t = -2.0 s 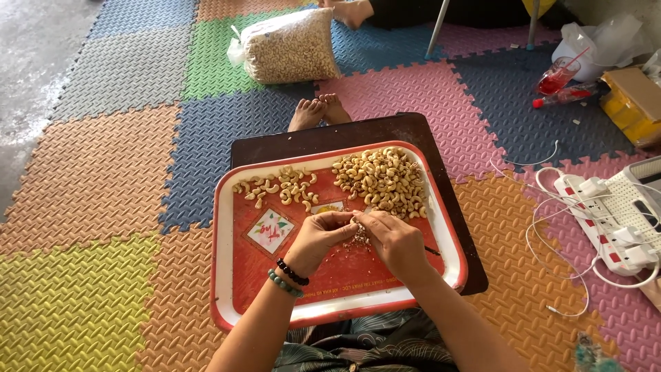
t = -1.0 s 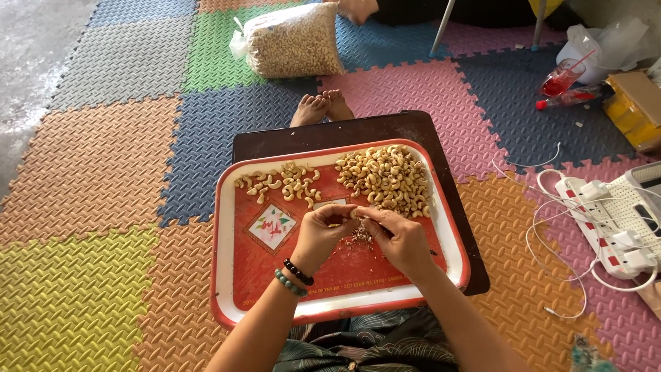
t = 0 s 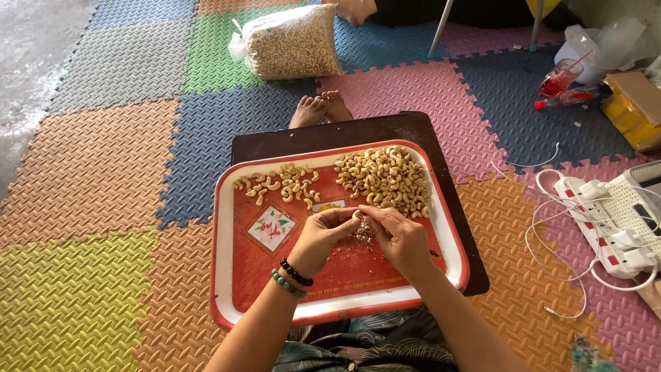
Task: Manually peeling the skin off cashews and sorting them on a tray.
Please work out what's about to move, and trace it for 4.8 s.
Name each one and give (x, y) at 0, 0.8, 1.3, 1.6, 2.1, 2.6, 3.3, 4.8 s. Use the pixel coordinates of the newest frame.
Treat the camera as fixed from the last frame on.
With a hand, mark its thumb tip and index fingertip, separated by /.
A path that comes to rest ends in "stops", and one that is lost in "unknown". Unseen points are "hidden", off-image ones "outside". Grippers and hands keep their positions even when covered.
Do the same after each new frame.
small black peeling knife: (432, 253) (385, 228) (432, 251) (386, 228) (385, 229) (431, 253) (386, 230) (385, 232)

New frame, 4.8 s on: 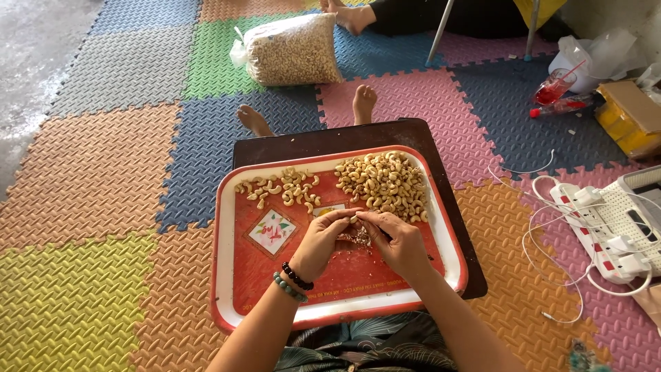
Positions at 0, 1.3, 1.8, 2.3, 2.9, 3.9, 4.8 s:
small black peeling knife: (384, 234) (384, 232) (386, 232) (384, 233) (386, 232) (431, 254) (387, 231)

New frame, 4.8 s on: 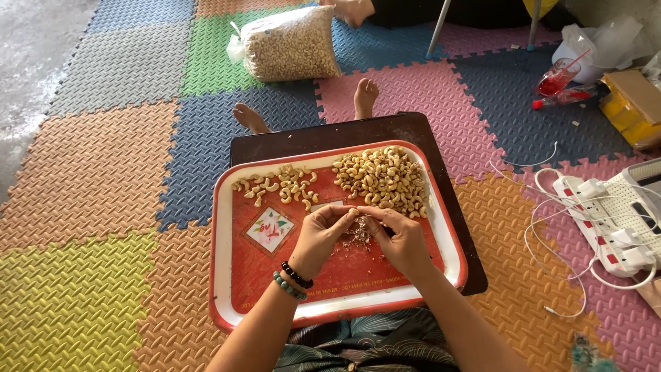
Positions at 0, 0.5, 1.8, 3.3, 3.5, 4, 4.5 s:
small black peeling knife: (385, 227) (429, 252) (440, 256) (381, 227) (380, 228) (429, 248) (381, 226)
small pile of peeled cashews: (279, 185) (279, 185) (272, 184) (262, 188) stops
left hand: (351, 214)/(353, 209) (351, 214)/(353, 211) (322, 199)/(333, 185) (345, 211)/(347, 200) (346, 211)/(349, 199) (355, 217)/(353, 200) (354, 218)/(352, 201)
right hand: (362, 219)/(357, 211) (367, 218)/(359, 212) (380, 220)/(378, 189) (357, 222)/(353, 207) (356, 219)/(353, 206) (362, 219)/(356, 210) (358, 223)/(356, 204)

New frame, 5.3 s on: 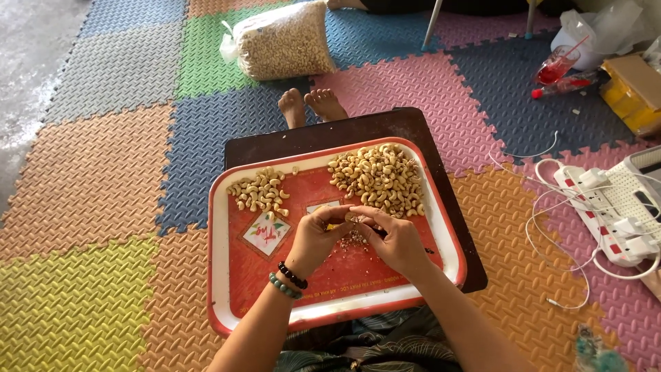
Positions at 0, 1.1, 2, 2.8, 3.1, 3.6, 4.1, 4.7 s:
small black peeling knife: (378, 229) (427, 250) (381, 234) (426, 246) (411, 235) (387, 216) (363, 198) (369, 216)
left hand: (355, 225)/(351, 207) (348, 218)/(347, 211) (339, 215)/(348, 207) (342, 214)/(350, 219) (325, 204)/(328, 213) (330, 206)/(329, 193) (342, 211)/(337, 193) (333, 204)/(338, 193)
right hand: (356, 227)/(352, 207) (359, 224)/(350, 215) (359, 224)/(352, 215) (359, 226)/(349, 218) (369, 211)/(363, 192) (354, 196)/(337, 176) (336, 200)/(343, 177) (349, 210)/(343, 194)

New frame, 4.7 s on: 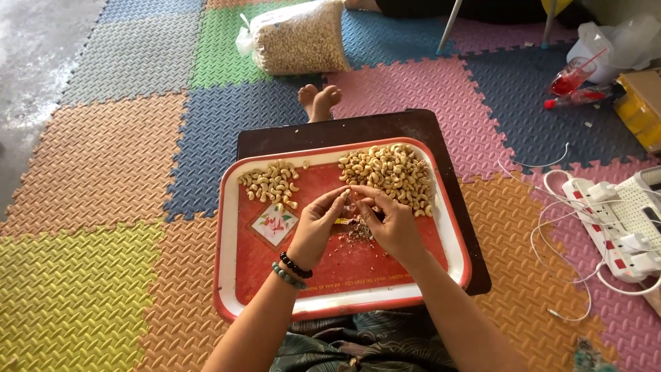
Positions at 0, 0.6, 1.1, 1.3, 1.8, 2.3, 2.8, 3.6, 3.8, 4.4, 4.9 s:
small black peeling knife: (377, 211) (422, 240) (380, 211) (377, 208) (383, 204) (384, 205) (378, 214) (421, 239) (420, 241) (423, 240) (376, 215)
cashew nut: (348, 193) (349, 199) (350, 199) (355, 201) (355, 200) (355, 205) (349, 199) stops
left hand: (342, 197)/(347, 187) (352, 204)/(348, 194) (352, 205)/(351, 195) (357, 208)/(353, 198) (352, 208)/(354, 193) (353, 208)/(353, 203) (347, 205)/(346, 197) (347, 205)/(348, 200) (347, 203)/(348, 199) (351, 207)/(349, 201) (344, 203)/(349, 195)
right hand: (358, 204)/(352, 188) (356, 204)/(347, 195) (363, 200)/(352, 190) (354, 208)/(358, 181) (365, 201)/(367, 174) (358, 206)/(367, 172) (357, 207)/(351, 193) (355, 209)/(350, 199) (355, 208)/(349, 200) (354, 206)/(350, 200) (355, 206)/(350, 193)

